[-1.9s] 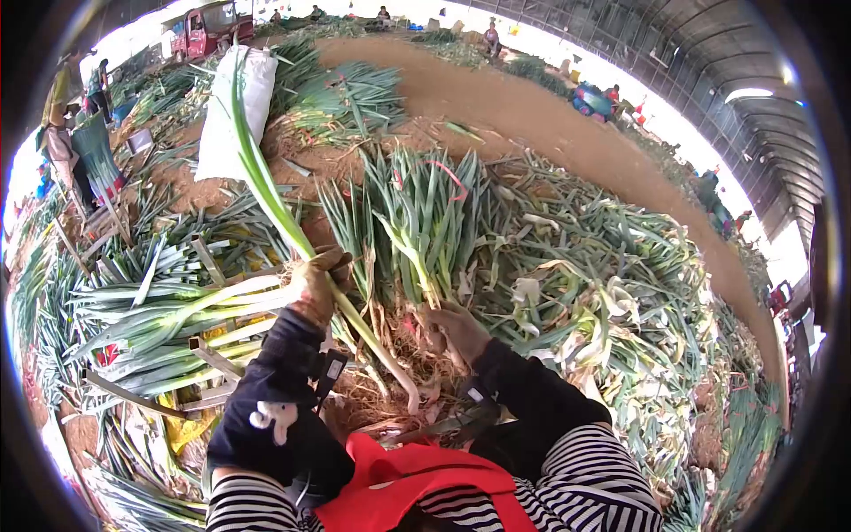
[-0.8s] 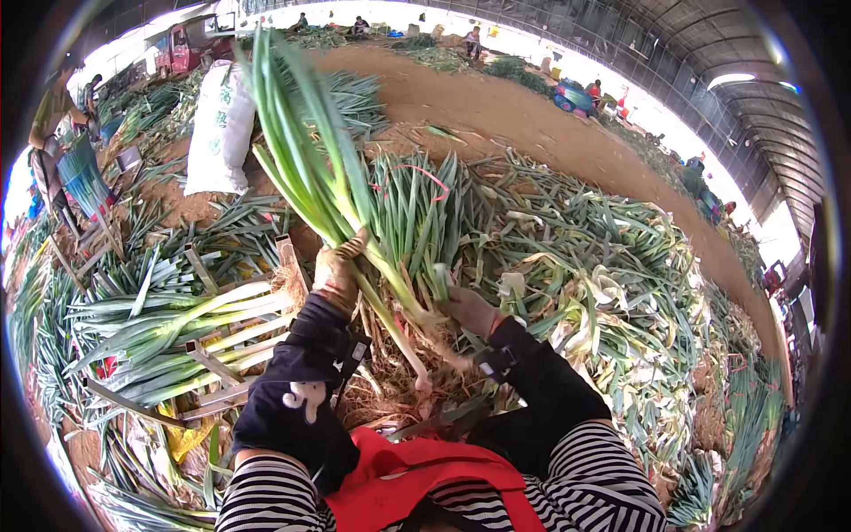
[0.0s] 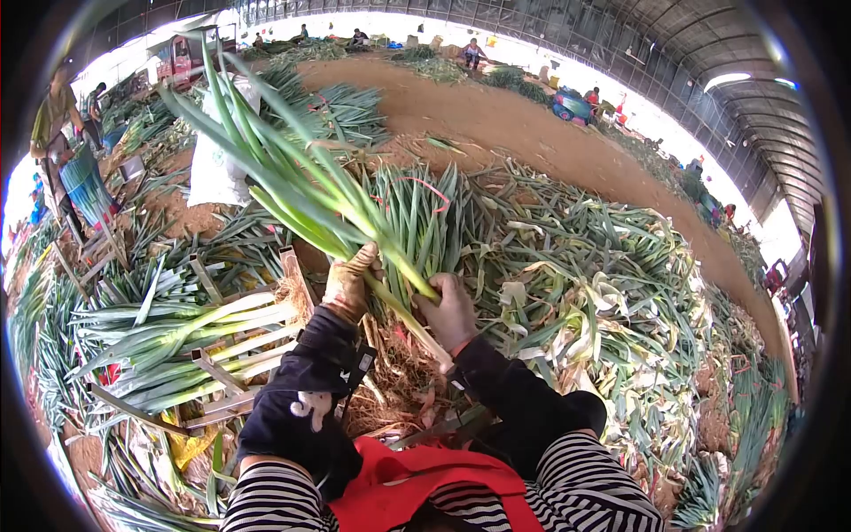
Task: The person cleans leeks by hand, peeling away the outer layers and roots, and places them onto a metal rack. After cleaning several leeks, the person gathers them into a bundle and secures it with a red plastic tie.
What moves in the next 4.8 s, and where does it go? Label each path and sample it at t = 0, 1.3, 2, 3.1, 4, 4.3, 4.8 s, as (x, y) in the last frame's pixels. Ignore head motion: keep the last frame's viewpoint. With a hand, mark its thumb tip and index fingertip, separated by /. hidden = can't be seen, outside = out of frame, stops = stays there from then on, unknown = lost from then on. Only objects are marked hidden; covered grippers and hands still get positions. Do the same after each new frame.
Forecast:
bunch of leeks: (348, 237) (275, 243) (280, 240) (281, 256) (351, 264) (344, 269) (284, 269)
leek with dry outer skin: (372, 234) (288, 242) (286, 237) (294, 255) (367, 265) (358, 271) hidden
left hand: (372, 245)/(373, 244) (277, 229)/(284, 236) (263, 229)/(281, 221) (267, 236)/(272, 246) (383, 276)/(385, 283) (362, 277)/(365, 282) (290, 260)/(301, 250)
right hand: (419, 295)/(437, 281) (501, 337)/(500, 323) (419, 316)/(399, 304) (531, 325)/(525, 333) (385, 256)/(400, 225) (484, 158)/(469, 163) (467, 311)/(468, 322)

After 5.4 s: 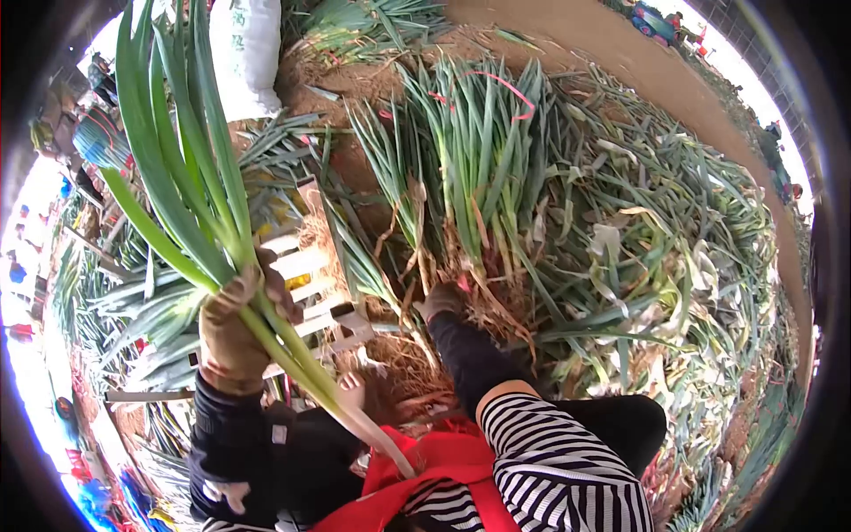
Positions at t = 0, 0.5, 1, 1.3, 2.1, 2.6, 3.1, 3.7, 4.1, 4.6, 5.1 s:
bunch of leeks: (233, 266) (238, 269) (317, 234) (396, 219) (511, 237) (488, 223) (518, 214) (423, 203) (298, 191) (364, 203) (433, 217)
leek with withered outer leaf: (463, 226) (459, 213) (482, 221) (516, 221) (529, 202) (505, 203) (528, 197) (436, 166) (319, 157) (374, 166) hidden
left hand: (245, 272)/(268, 255) (263, 268)/(277, 255) (360, 246)/(360, 246) (439, 216)/(446, 225) (538, 293)/(538, 250) (505, 254)/(501, 223) (523, 244)/(517, 218) (469, 212)/(460, 199) (336, 183)/(343, 177) (393, 203)/(401, 163) (475, 218)/(474, 205)
right hand: (419, 300)/(441, 288) (471, 285)/(449, 296) (540, 283)/(518, 314) (580, 411)/(552, 409) (635, 226)/(620, 212) (628, 294)/(626, 261) (537, 286)/(550, 260) (563, 266)/(540, 262) (642, 248)/(641, 243) (562, 306)/(559, 282) (510, 306)/(519, 285)

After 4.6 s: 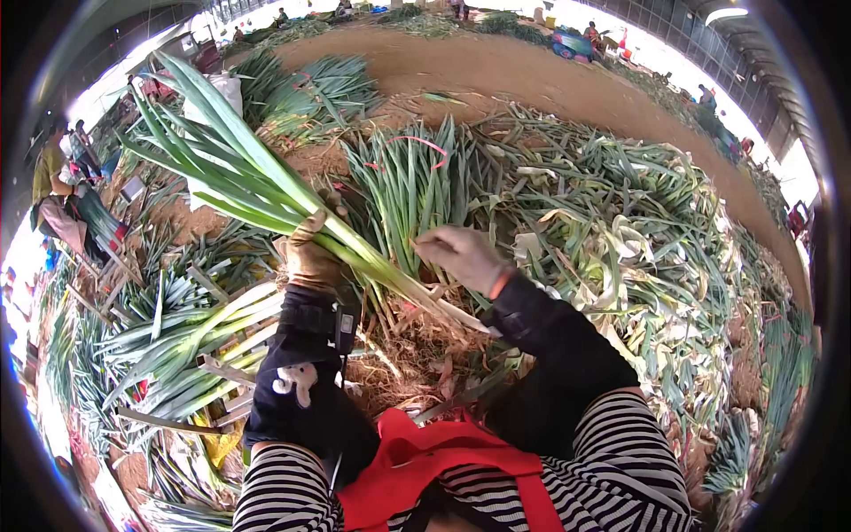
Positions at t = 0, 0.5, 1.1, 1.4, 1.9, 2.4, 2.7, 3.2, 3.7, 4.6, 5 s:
bunch of leeks: (306, 215) (341, 218) (346, 217) (349, 223) (357, 217) (329, 221) (302, 232) (287, 241) (287, 238) (305, 234) (308, 234)
left hand: (318, 212)/(322, 195) (359, 213)/(362, 210) (358, 216)/(366, 212) (356, 216)/(364, 211) (361, 224)/(371, 216) (331, 212)/(339, 207) (296, 212)/(302, 209) (280, 223)/(282, 220) (282, 219)/(282, 219) (298, 208)/(307, 215) (298, 209)/(309, 215)
right hand: (423, 252)/(427, 244) (395, 263)/(403, 253) (404, 255)/(410, 252) (416, 252)/(416, 258) (441, 268)/(430, 264) (458, 270)/(449, 250) (463, 299)/(450, 287) (524, 279)/(523, 272) (495, 269)/(504, 232) (468, 261)/(468, 269) (467, 267)/(468, 261)

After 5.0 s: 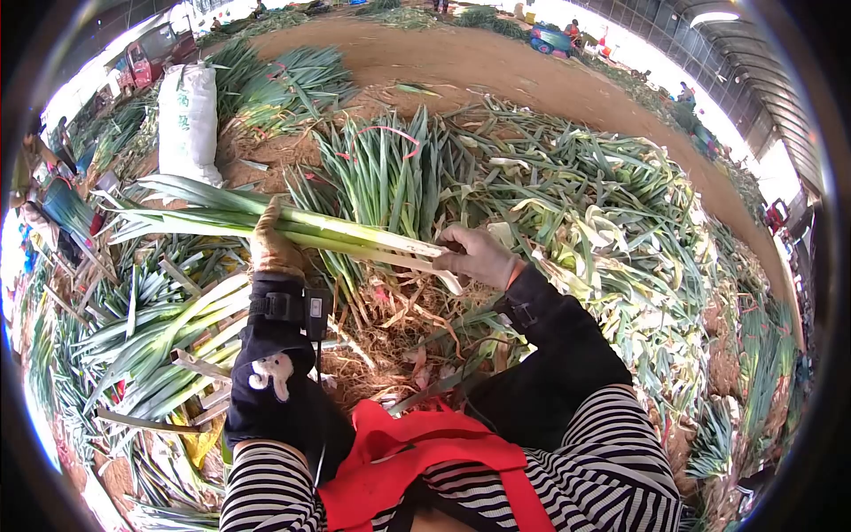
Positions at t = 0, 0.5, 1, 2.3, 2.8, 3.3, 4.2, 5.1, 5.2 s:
bunch of leeks: (279, 221) (281, 220) (284, 216) (337, 214) (322, 215) (281, 213) (330, 214) (325, 211) (323, 212)
left hand: (269, 196)/(280, 203) (278, 203)/(286, 205) (279, 200)/(285, 199) (355, 223)/(364, 221) (337, 238)/(350, 208) (299, 210)/(299, 203) (354, 222)/(349, 209) stops
right hand: (439, 253)/(440, 247) (441, 249)/(452, 251) (444, 257)/(447, 262) (370, 241)/(375, 239) (383, 248)/(376, 246) (567, 184)/(558, 186) (367, 271)/(382, 254) (366, 255)/(381, 241) (371, 250)/(382, 242)

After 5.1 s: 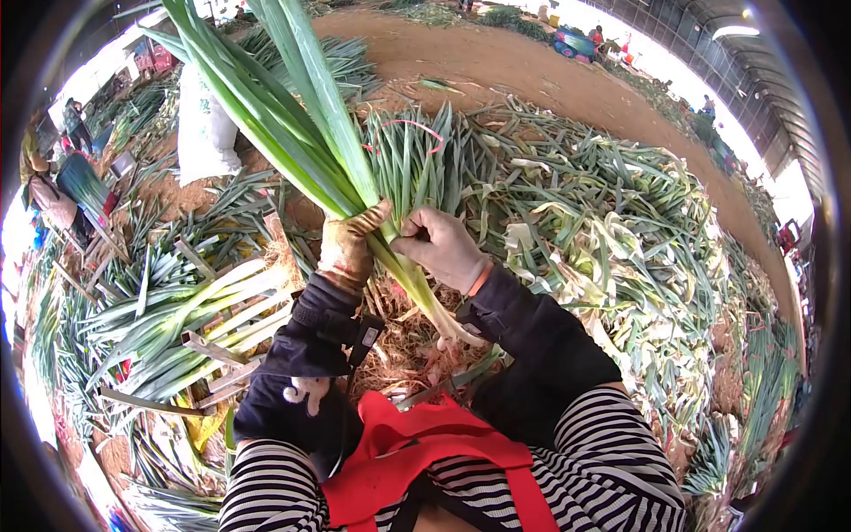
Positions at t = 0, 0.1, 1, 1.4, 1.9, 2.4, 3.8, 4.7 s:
bunch of leeks: (356, 199) (355, 200) (356, 199) (356, 198) (350, 202) (341, 205) (305, 209) (269, 211)
left hand: (384, 207)/(377, 200) (383, 206)/(377, 200) (376, 205)/(380, 202) (377, 205)/(376, 201) (357, 201)/(362, 196) (361, 201)/(363, 190) (315, 190)/(317, 194) (270, 186)/(267, 193)
right hand: (395, 246)/(410, 234) (401, 242)/(412, 234) (403, 241)/(397, 246) (403, 246)/(398, 244) (405, 244)/(400, 243) (412, 240)/(407, 239) (437, 245)/(432, 242) (505, 304)/(507, 290)

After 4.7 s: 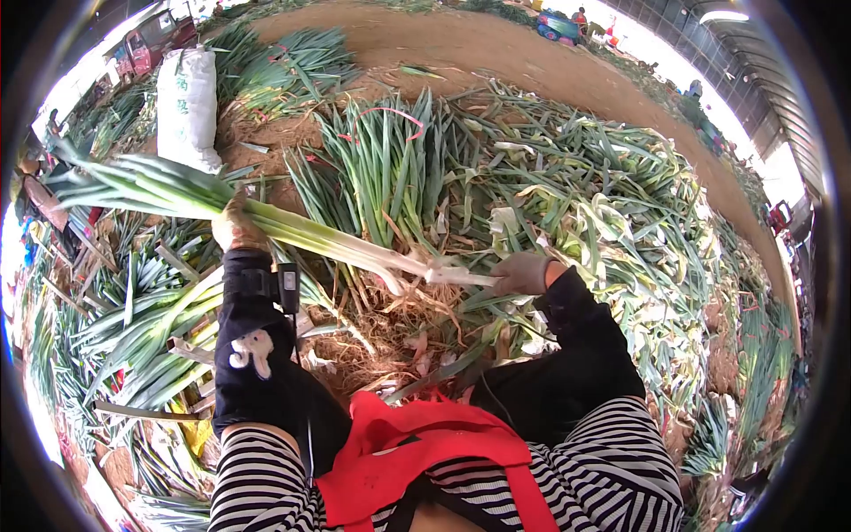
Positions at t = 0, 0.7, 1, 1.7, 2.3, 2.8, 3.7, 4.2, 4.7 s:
bunch of leeks: (242, 210) (231, 205) (236, 206) (236, 209) (242, 209) (236, 209) (234, 208) (229, 219) (201, 230)
left hand: (242, 185)/(239, 192) (228, 179)/(222, 181) (231, 179)/(225, 180) (225, 179)/(226, 181) (223, 182)/(232, 182) (204, 190)/(213, 179) (224, 185)/(235, 186) (224, 193)/(232, 199) (209, 205)/(218, 205)
right hand: (489, 293)/(490, 278) (494, 268)/(496, 259) (426, 276)/(433, 256) (426, 269)/(439, 267) (432, 272)/(430, 267) (448, 312)/(429, 290) (439, 260)/(450, 239) (393, 293)/(395, 274) (378, 312)/(376, 294)

